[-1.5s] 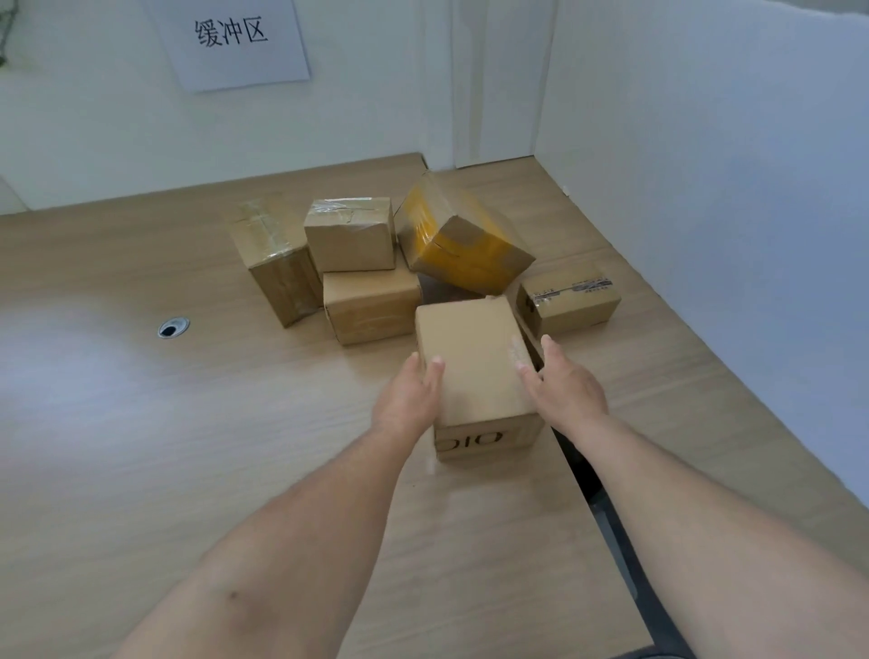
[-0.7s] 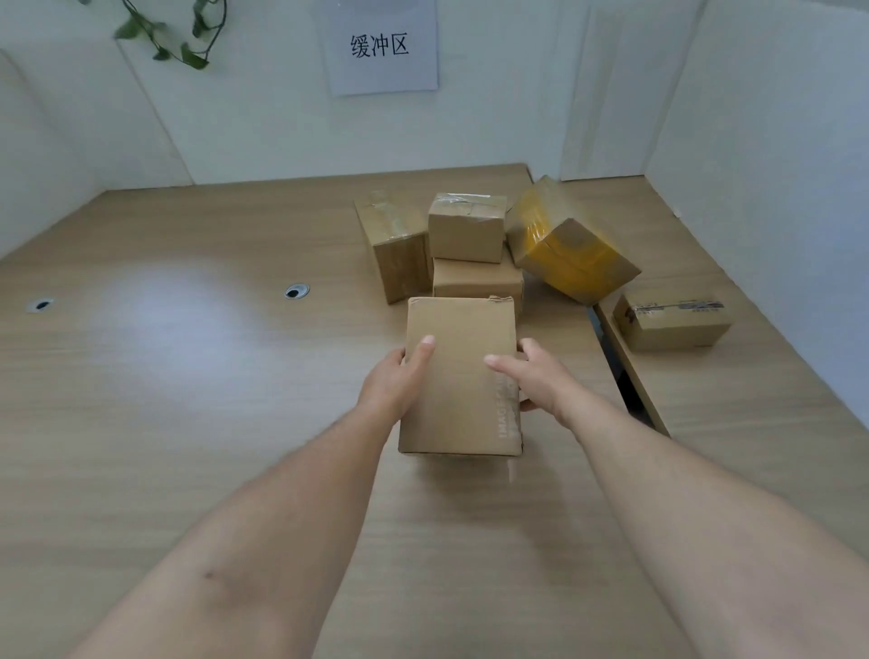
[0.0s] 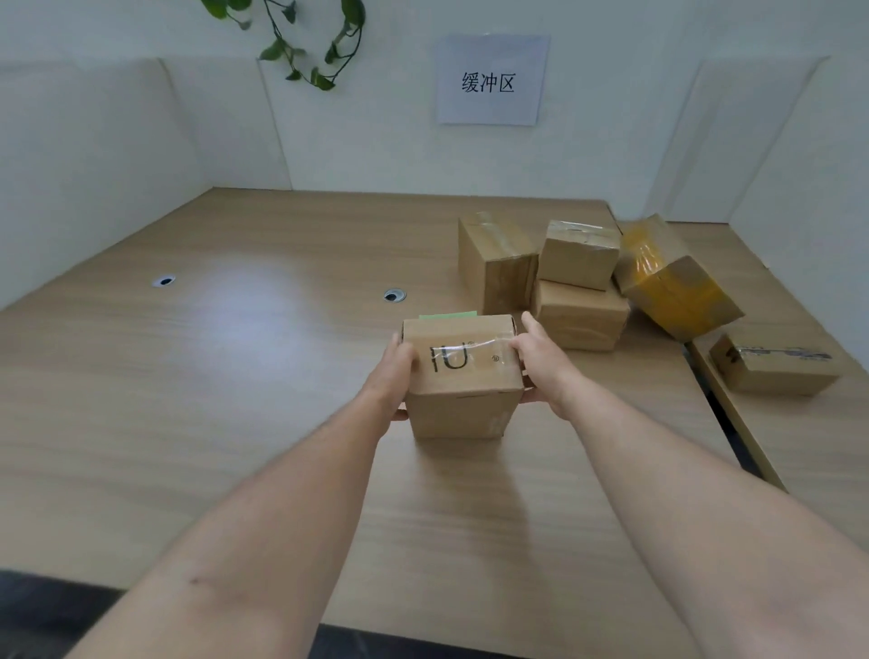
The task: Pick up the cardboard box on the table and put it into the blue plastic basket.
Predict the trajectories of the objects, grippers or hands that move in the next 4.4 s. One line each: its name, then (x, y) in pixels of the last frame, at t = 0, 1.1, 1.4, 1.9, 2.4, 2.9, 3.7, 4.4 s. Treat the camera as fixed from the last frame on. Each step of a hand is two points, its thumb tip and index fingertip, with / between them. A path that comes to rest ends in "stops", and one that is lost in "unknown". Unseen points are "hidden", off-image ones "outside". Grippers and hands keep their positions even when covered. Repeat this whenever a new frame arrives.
cardboard box with black lettering and green note: (462, 375) (319, 400) (317, 419) (288, 410) (100, 465) outside outside outside
left hand: (413, 358)/(425, 344) (262, 465)/(258, 386) (272, 458)/(255, 400) (245, 484)/(216, 413) (46, 585)/outside outside outside outside
right hand: (512, 345)/(514, 313) (348, 449)/(348, 384) (339, 449)/(338, 395) (331, 448)/(309, 386) (176, 499)/(117, 438) outside outside outside

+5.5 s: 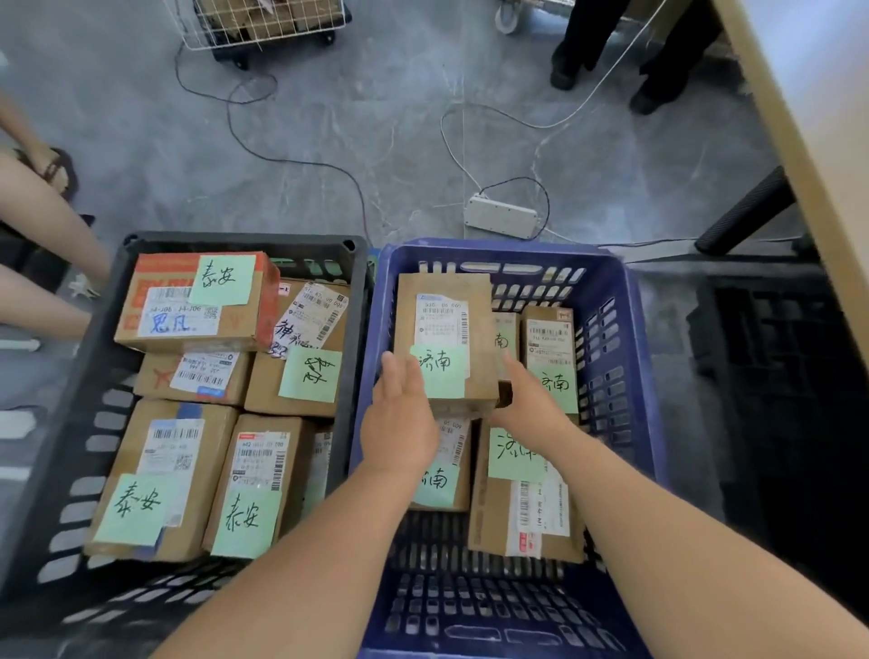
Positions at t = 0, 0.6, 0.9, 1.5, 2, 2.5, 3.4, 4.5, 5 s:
left hand: (418, 410)/(405, 346) (576, 551)/(526, 451) outside/(673, 560) unknown
right hand: (490, 412)/(489, 346) (610, 541)/(624, 484) outside/(840, 645) unknown

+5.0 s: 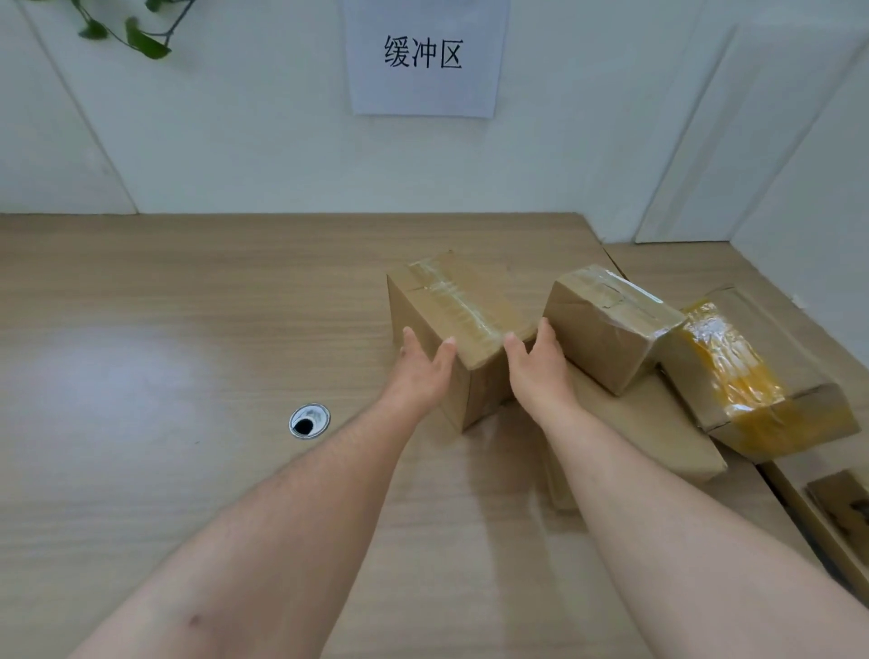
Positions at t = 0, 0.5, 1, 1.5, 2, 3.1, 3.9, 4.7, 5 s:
taped cardboard box with green note and label marked 77: (460, 334) (431, 385) (360, 533) (373, 610) outside outside outside hidden hidden
left hand: (451, 335)/(402, 323) (412, 416)/(407, 390) (275, 634)/(310, 557) outside outside outside outside unknown
right hand: (510, 332)/(542, 318) (461, 414)/(478, 375) (396, 615)/(395, 585) outside outside outside outside unknown

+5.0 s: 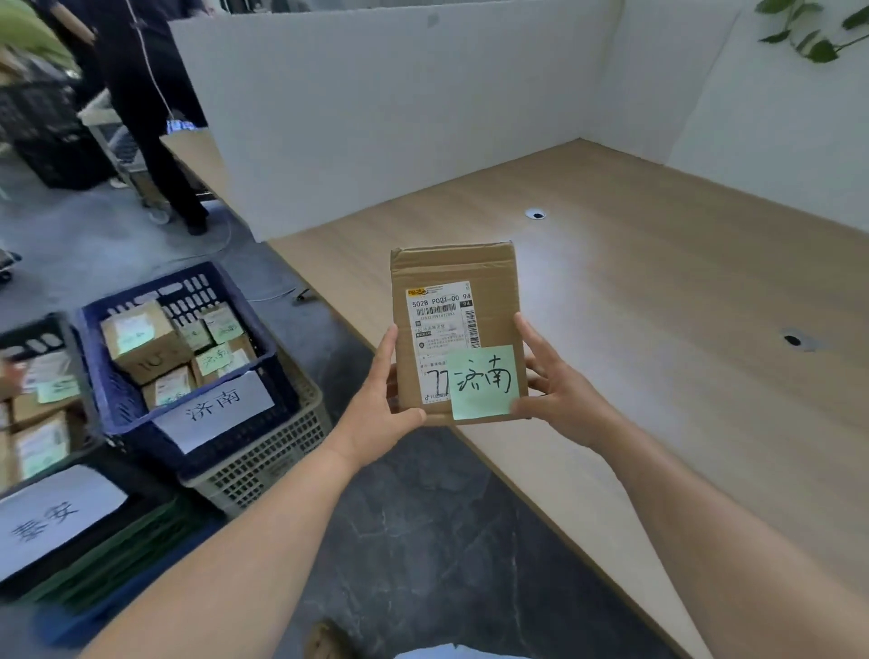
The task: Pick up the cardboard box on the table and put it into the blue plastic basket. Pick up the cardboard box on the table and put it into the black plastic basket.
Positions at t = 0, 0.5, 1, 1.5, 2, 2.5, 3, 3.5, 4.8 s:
taped cardboard box with green note and label marked 77: (459, 334) (321, 315) (274, 343) (250, 342) (242, 345) (245, 357) (251, 356) (236, 360) (236, 360)
left hand: (424, 412)/(396, 324) (206, 365)/(156, 294) (155, 373)/(111, 316) (171, 316)/(136, 280) (165, 307)/(136, 278) (175, 325)/(149, 306) (172, 324)/(161, 312) (188, 302)/(176, 284) (427, 346)/(411, 283)
right hand: (508, 406)/(517, 313) (286, 345)/(262, 264) (222, 345)/(191, 289) (220, 293)/(202, 256) (212, 286)/(203, 261) (217, 298)/(204, 281) (217, 303)/(209, 292) (211, 292)/(215, 281) (433, 363)/(488, 346)

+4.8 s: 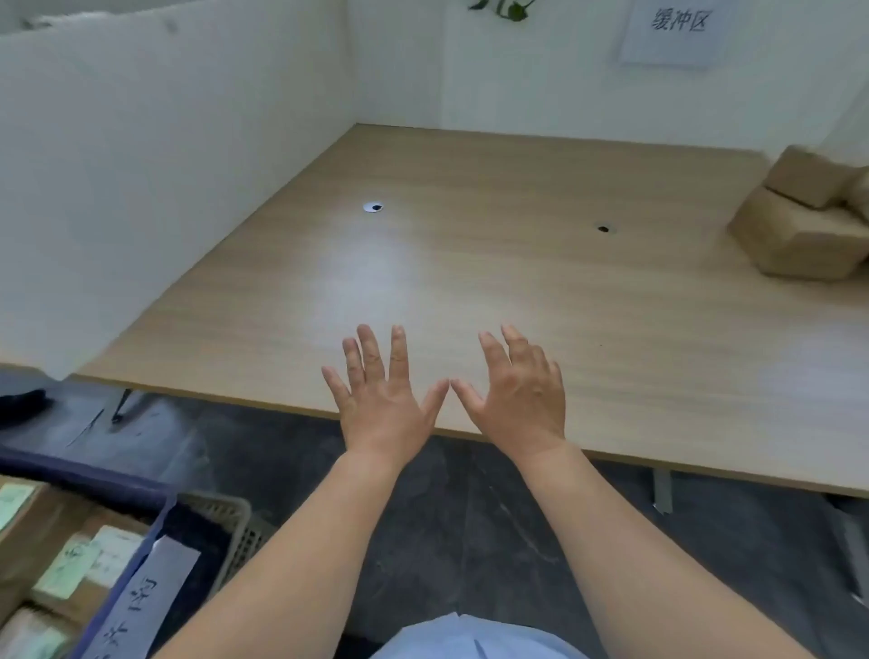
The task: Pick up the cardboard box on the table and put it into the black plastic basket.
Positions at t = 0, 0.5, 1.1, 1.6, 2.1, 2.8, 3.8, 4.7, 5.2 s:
small clear-taped cardboard box with green note: (812, 177) (812, 177) (812, 177) (812, 177) (812, 177) (816, 177) (814, 207) (727, 284) (590, 328)
left hand: (443, 372)/(389, 320) (637, 370)/(599, 303) (816, 325)/(781, 265) (857, 302)/(835, 245) outside (852, 138)/(803, 133) (858, 193)/(855, 183) (775, 287)/(738, 219) (631, 315)/(604, 314)
right hand: (455, 384)/(490, 340) (652, 378)/(713, 326) (821, 327)/outside outside outside outside outside/(863, 195) (804, 283)/(773, 227) (647, 300)/(652, 296)

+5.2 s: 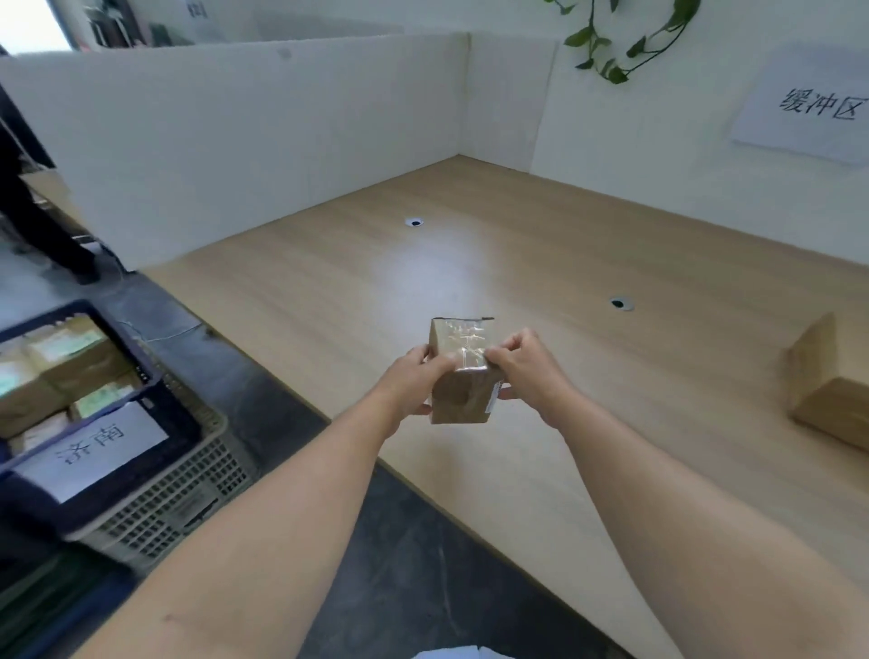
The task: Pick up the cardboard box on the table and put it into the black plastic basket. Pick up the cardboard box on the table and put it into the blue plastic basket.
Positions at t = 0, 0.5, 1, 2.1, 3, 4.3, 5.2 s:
small clear-taped cardboard box with green note: (463, 370) (313, 391) (211, 339) (95, 329) outside outside outside
left hand: (453, 356)/(449, 352) (292, 412)/(267, 344) (202, 363)/(181, 353) (54, 342)/(43, 349) outside outside outside
right hand: (485, 351)/(497, 351) (328, 394)/(318, 351) (237, 350)/(234, 334) (120, 314)/(130, 300) outside outside outside

